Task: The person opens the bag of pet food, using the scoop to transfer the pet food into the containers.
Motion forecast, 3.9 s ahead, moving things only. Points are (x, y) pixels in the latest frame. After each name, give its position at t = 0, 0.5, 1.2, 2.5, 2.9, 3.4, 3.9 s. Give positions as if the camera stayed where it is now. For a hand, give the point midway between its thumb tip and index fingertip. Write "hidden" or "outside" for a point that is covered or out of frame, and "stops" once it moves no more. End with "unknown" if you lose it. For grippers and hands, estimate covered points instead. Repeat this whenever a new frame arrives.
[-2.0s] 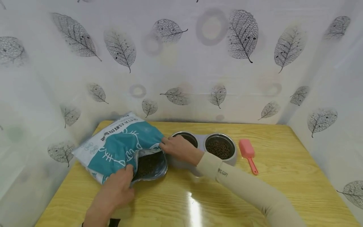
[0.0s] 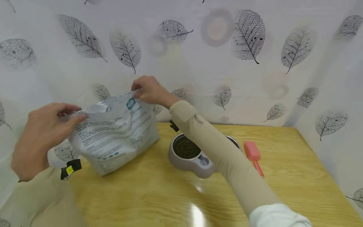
left hand: (79, 113) (80, 117) (98, 114) (98, 117) (103, 113) (104, 116) unknown
right hand: (133, 94) (135, 94) (132, 100) (120, 106) (116, 107) (116, 108) unknown

